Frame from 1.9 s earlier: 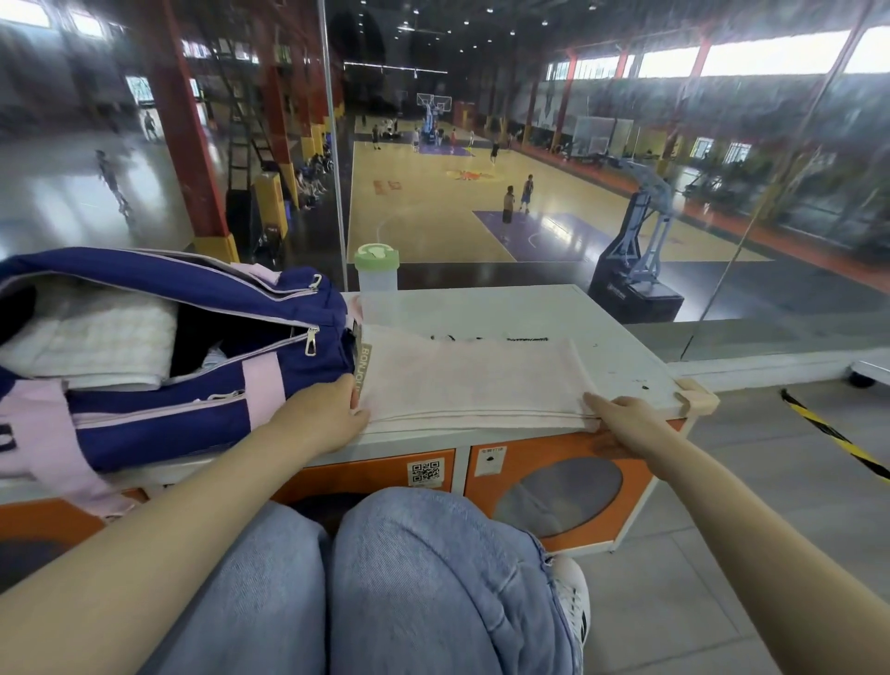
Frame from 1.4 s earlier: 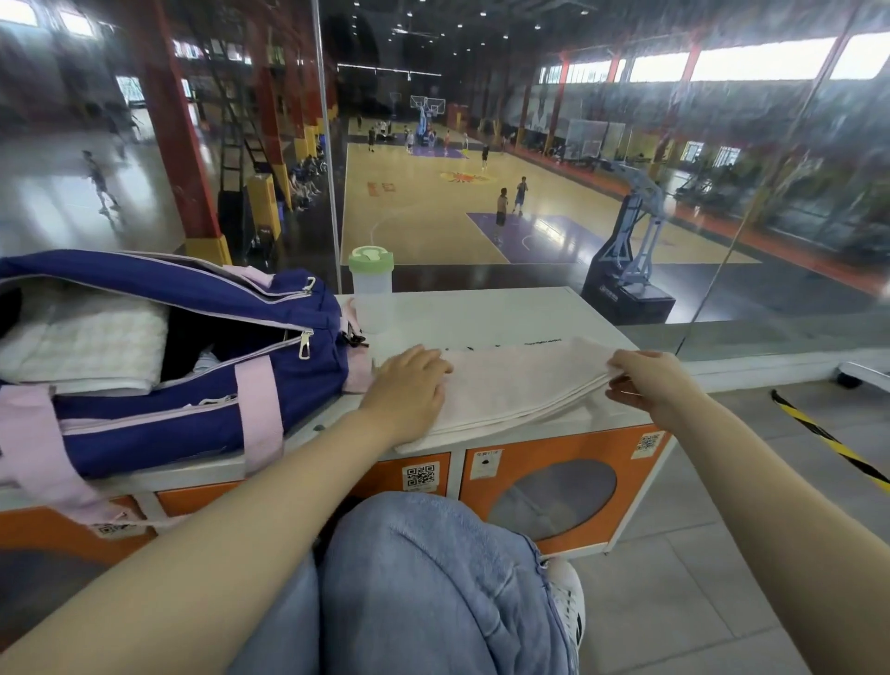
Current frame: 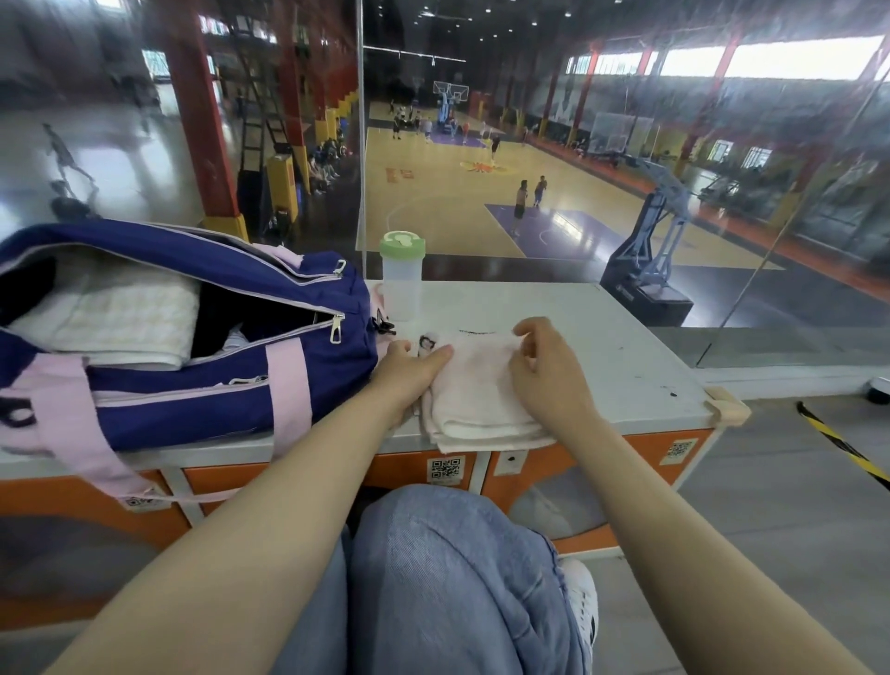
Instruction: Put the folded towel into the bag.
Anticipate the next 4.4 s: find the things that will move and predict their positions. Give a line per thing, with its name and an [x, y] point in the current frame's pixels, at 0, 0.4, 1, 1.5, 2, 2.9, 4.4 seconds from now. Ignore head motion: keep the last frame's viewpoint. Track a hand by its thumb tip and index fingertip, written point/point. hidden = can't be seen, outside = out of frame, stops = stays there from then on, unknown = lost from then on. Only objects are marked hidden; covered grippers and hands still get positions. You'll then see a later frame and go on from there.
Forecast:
pale pink towel: [480, 388] [489, 394] [448, 353] [254, 323] [218, 377] [253, 326] [248, 311]
left hand: [459, 338]/[415, 341] [446, 355]/[424, 372] [397, 292]/[421, 324] [169, 246]/[148, 238] [154, 318]/[138, 301] [221, 260]/[218, 224] [220, 235]/[239, 229]
right hand: [519, 350]/[515, 330] [512, 360]/[521, 377] [484, 332]/[462, 309] [289, 274]/[284, 264] [246, 328]/[283, 320] [302, 279]/[298, 255] [258, 289]/[245, 253]

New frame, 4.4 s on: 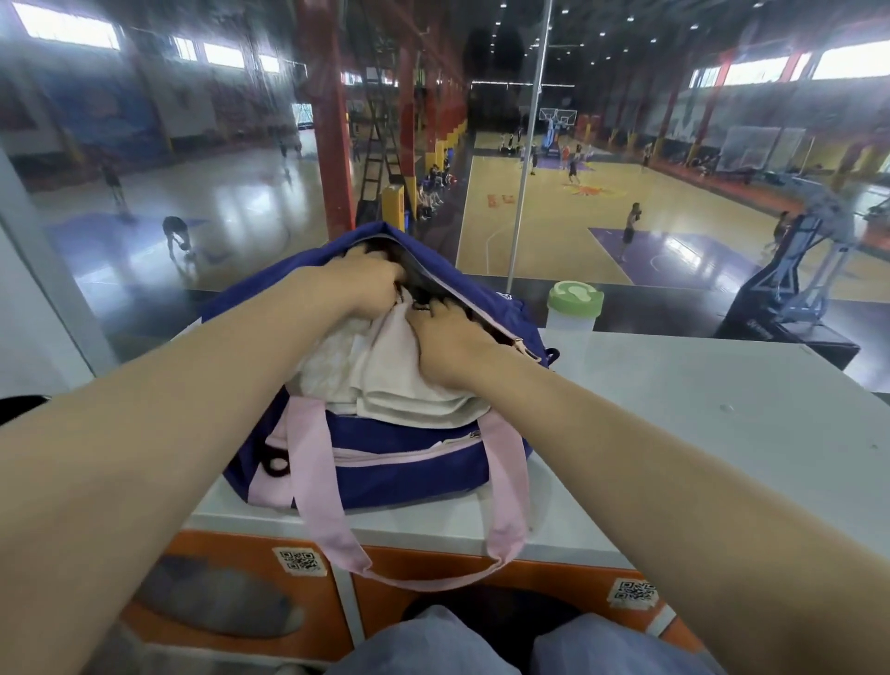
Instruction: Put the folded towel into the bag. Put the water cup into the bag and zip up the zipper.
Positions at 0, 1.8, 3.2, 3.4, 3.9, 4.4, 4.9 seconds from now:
pale pink towel: [407, 365] [414, 357] [441, 376] stops
blue duffel bag with pink straps: [378, 379] [376, 380] [383, 416] [384, 411] [382, 408] [382, 411] [380, 415]
clear water cup with green lid: [570, 319] [570, 319] [570, 319] [570, 315] [570, 305] [498, 244] [433, 282]
left hand: [391, 286]/[405, 278] [403, 269]/[415, 259] [300, 356]/[291, 341] [345, 342]/[354, 285] [367, 326]/[391, 291] [369, 333]/[389, 307] [355, 348]/[387, 330]
right hand: [423, 345]/[411, 304] [411, 335]/[409, 302] [514, 349]/[516, 368] [570, 292]/[565, 279] [548, 317]/[581, 280] [500, 246]/[539, 202] [437, 292]/[457, 241]

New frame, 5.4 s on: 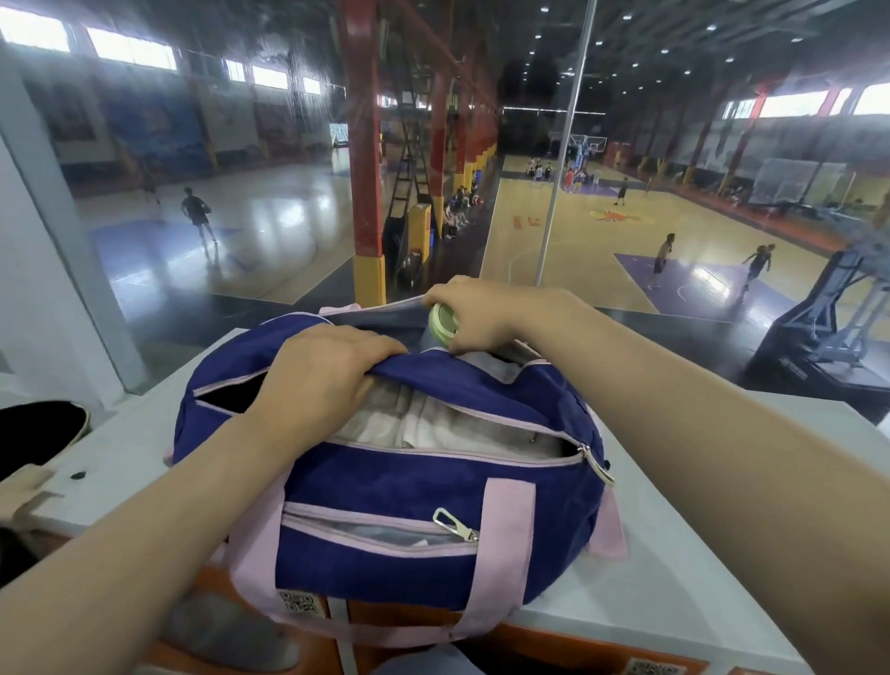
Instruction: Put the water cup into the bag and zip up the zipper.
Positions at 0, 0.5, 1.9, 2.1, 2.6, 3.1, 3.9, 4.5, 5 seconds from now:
blue duffel bag with pink straps: [396, 457] [396, 462] [415, 474] [403, 470] [378, 454] [377, 456] [385, 455] [402, 457] [401, 463]
clear water cup with green lid: [439, 330] [420, 346] [453, 335] [453, 335] [453, 335] [453, 335] hidden hidden hidden
left hand: [378, 365]/[406, 353] [363, 384]/[411, 364] [419, 303]/[438, 298] [441, 307]/[457, 291] [560, 364]/[546, 367] [555, 360]/[539, 366] [474, 325]/[458, 346] [251, 321]/[239, 328] [270, 339]/[258, 316]
right hand: [447, 348]/[426, 305] [414, 359]/[412, 341] [498, 331]/[480, 316] [551, 354]/[527, 333] [560, 374]/[556, 372] [558, 384]/[539, 366] [535, 368]/[536, 373] [571, 377]/[573, 388] [572, 372]/[568, 357]

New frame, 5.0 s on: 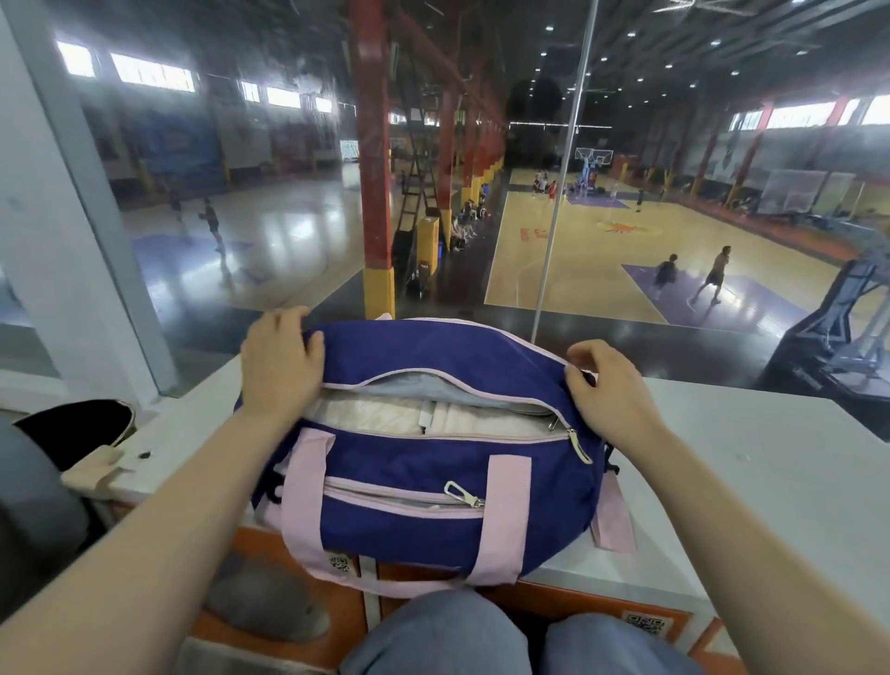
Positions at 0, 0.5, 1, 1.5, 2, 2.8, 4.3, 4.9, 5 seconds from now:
left hand: [313, 337]/[302, 318] [428, 414]/[436, 403] [521, 415]/[522, 409] [529, 418]/[520, 415] [513, 416]/[512, 424] [440, 401]/[429, 407] [388, 399]/[387, 403] [274, 404]/[273, 408] [272, 400]/[266, 402]
right hand: [571, 365]/[568, 352] [561, 406]/[548, 374] [571, 374]/[556, 367] [565, 403]/[573, 375] [521, 422]/[519, 383] [535, 399]/[535, 403] [411, 379]/[414, 374] [422, 376]/[425, 373] [436, 380]/[439, 366]

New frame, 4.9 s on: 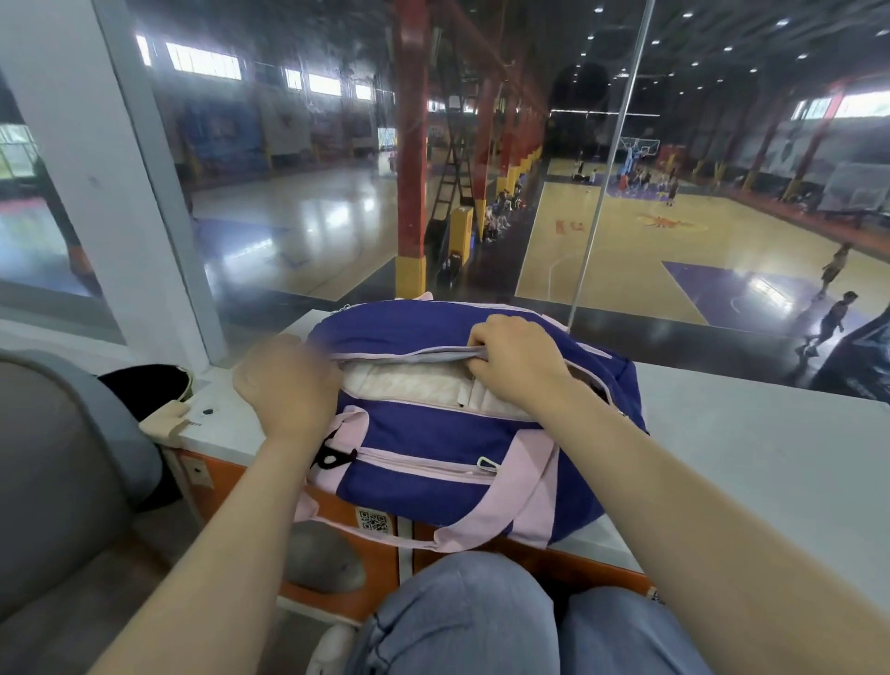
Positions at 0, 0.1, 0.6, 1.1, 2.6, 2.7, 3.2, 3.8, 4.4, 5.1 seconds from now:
blue duffel bag with pink straps: [466, 415] [467, 415] [458, 412] [461, 412] [451, 406] [451, 405] [445, 401] [455, 406] [453, 411] [454, 413]
left hand: [327, 370]/[325, 374] [326, 366]/[320, 368] [536, 406]/[533, 395] [635, 445]/[616, 431] [419, 362]/[419, 378] [424, 359]/[423, 376] [373, 356]/[370, 376] [297, 378]/[276, 347] [503, 443]/[484, 436] [500, 449]/[490, 449]
right hand: [467, 350]/[468, 348] [480, 354]/[483, 341] [642, 403]/[637, 395] [629, 434]/[623, 434] [600, 404]/[599, 388] [561, 403]/[548, 369] [452, 389]/[468, 381] [501, 405]/[500, 380] [550, 488]/[525, 441] [537, 486]/[515, 449]

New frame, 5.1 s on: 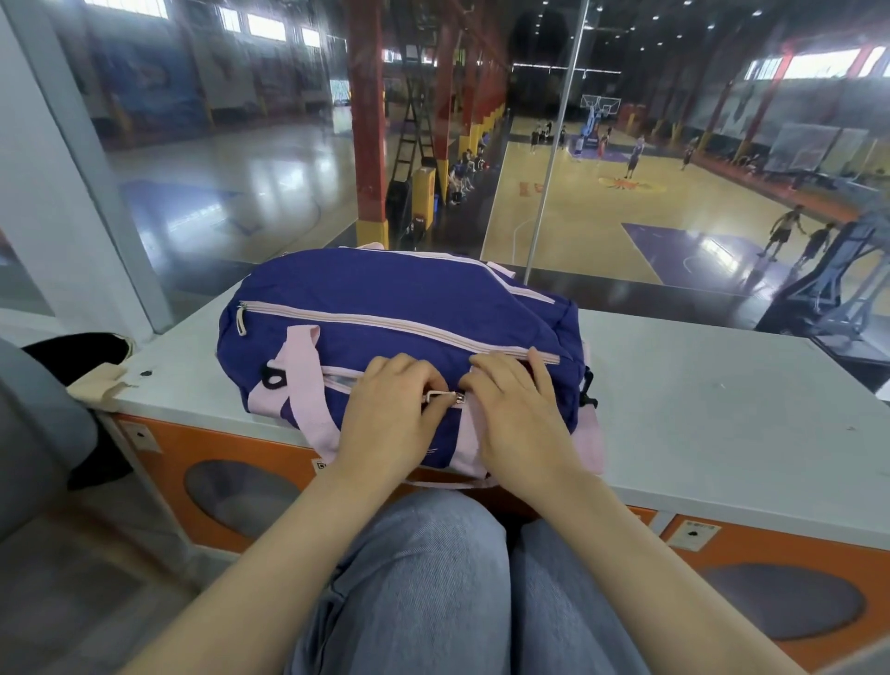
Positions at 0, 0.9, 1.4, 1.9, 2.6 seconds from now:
blue duffel bag with pink straps: [403, 358] [407, 351] [417, 353] [509, 352] [527, 363]
left hand: [450, 390]/[440, 391] [338, 349]/[326, 360] [309, 353]/[291, 345] [410, 349]/[362, 303] [426, 356]/[399, 307]
right hand: [487, 424]/[466, 391] [461, 382]/[468, 380] [479, 383]/[483, 380] [583, 389]/[580, 380] [616, 404]/[628, 357]

